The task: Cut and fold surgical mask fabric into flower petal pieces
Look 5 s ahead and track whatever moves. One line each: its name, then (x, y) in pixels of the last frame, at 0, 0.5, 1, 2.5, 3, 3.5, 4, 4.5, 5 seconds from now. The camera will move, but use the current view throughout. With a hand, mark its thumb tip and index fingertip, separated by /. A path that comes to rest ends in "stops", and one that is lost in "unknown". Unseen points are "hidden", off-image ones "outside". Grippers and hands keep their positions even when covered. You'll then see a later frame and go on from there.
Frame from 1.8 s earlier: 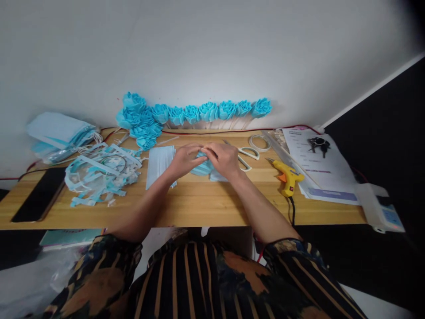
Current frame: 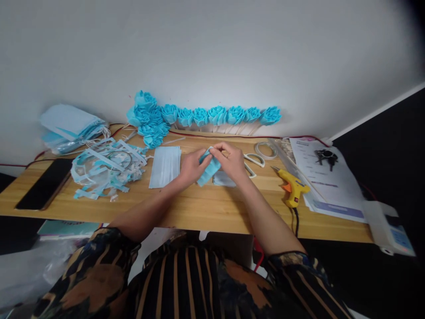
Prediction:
light blue mask fabric piece: (209, 168) (222, 152) (225, 153) (198, 150) (200, 146) (192, 149) (197, 152) (207, 158) (219, 151)
left hand: (210, 155)/(205, 162) (211, 154)/(208, 158) (215, 158)/(208, 162) (196, 140)/(196, 141) (197, 139)/(197, 138) (186, 133)/(189, 139) (196, 140)/(193, 148) (208, 150)/(206, 156) (209, 151)/(205, 157)
right hand: (211, 149)/(211, 152) (235, 136)/(234, 139) (239, 135)/(237, 138) (237, 315)/outside (200, 156)/(206, 142) (194, 164)/(196, 166) (207, 153)/(207, 148) (214, 139)/(214, 143) (237, 137)/(235, 140)

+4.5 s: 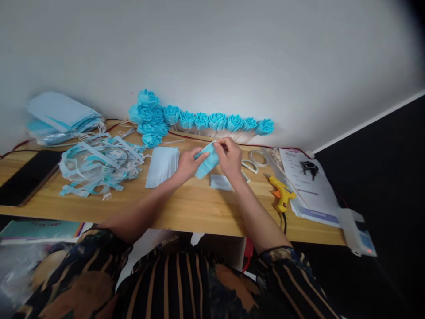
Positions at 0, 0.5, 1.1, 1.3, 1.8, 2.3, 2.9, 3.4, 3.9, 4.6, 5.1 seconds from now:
light blue mask fabric piece: (207, 160) (218, 154) (220, 156) (219, 156) stops
right hand: (216, 142)/(215, 147) (236, 143)/(234, 145) stops

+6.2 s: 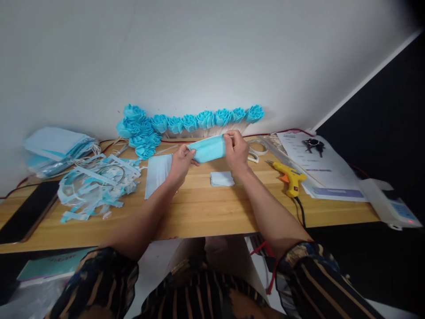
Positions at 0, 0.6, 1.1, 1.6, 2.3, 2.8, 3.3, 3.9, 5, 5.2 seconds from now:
light blue mask fabric piece: (208, 149) (207, 152) (201, 160) (198, 174) (189, 148) (187, 151) (188, 155) (199, 167) (213, 153) (213, 151)
left hand: (198, 149)/(194, 150) (199, 151)/(194, 153) (193, 144)/(189, 136) (204, 163)/(203, 164) (185, 137)/(185, 138) (183, 139)/(183, 140) (184, 145)/(184, 147) (201, 152)/(201, 155) (203, 156)/(201, 159) (203, 155)/(200, 159)
right hand: (225, 134)/(224, 137) (222, 136)/(220, 139) (209, 145)/(207, 147) (198, 158)/(196, 159) (190, 162)/(191, 151) (190, 166)/(194, 172) (202, 154)/(195, 146) (203, 148)/(203, 152) (222, 133)/(221, 138) (224, 132)/(223, 138)

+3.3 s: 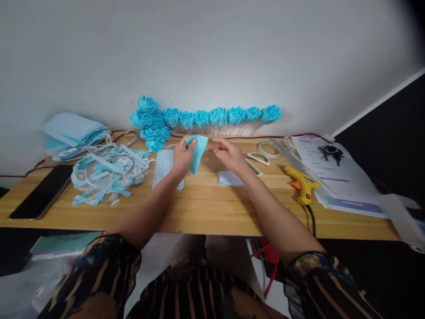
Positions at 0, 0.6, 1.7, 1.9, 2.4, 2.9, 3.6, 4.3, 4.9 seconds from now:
light blue mask fabric piece: (198, 152) (208, 164) (224, 152) (224, 150) (225, 150) (225, 150) (224, 148) (230, 152) (217, 162)
left hand: (195, 141)/(194, 143) (212, 149)/(212, 152) (213, 153)/(211, 156) (213, 153)/(210, 156) (214, 152)/(209, 155) (214, 152)/(209, 156) (215, 151)/(210, 152) (218, 156)/(213, 159) (216, 155)/(215, 141)
right hand: (212, 151)/(206, 143) (214, 146)/(214, 149) (236, 131)/(234, 137) (239, 130)/(236, 136) (241, 131)/(239, 136) (241, 131)/(239, 135) (242, 130)/(240, 136) (241, 131)/(240, 136) (217, 147)/(213, 149)

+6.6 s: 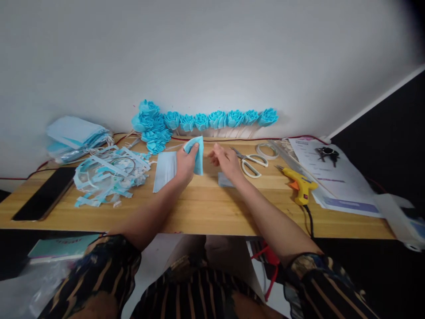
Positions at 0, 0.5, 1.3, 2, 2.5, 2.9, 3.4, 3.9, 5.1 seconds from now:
light blue mask fabric piece: (197, 153) (204, 157) (198, 153) (195, 152) (203, 159) (204, 160) (196, 154) (187, 148) hidden
white-handled scissors: (249, 162) (249, 162) (249, 162) (249, 162) (249, 162) (249, 162) (249, 162) (245, 160) (209, 163)
left hand: (198, 142)/(196, 145) (206, 146)/(204, 147) (199, 141)/(196, 146) (195, 139)/(193, 144) (205, 145)/(201, 150) (209, 149)/(204, 153) unknown
right hand: (212, 145)/(207, 159) (217, 142)/(216, 157) (197, 163)/(207, 175) (203, 160)/(207, 173) (206, 152)/(211, 164) (213, 146)/(213, 154) (231, 139)/(231, 148) (248, 165)/(245, 159) (216, 165)/(201, 174)

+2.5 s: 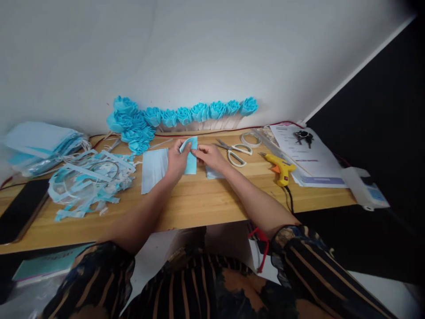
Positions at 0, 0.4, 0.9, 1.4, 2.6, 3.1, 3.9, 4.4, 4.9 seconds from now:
light blue mask fabric piece: (191, 154) (192, 155) (183, 150) (173, 145) hidden hidden (170, 143) (171, 142) (170, 139)
white-handled scissors: (232, 151) (232, 151) (232, 151) (230, 151) (191, 158) (197, 168) (181, 165) (170, 171) (153, 181)
right hand: (192, 147)/(199, 158) (199, 140)/(200, 148) (217, 131)/(218, 140) (235, 155)/(233, 150) (202, 159)/(189, 170) (201, 170)/(187, 180) (189, 163)/(179, 172) (187, 165)/(176, 169) (182, 169)/(171, 169)

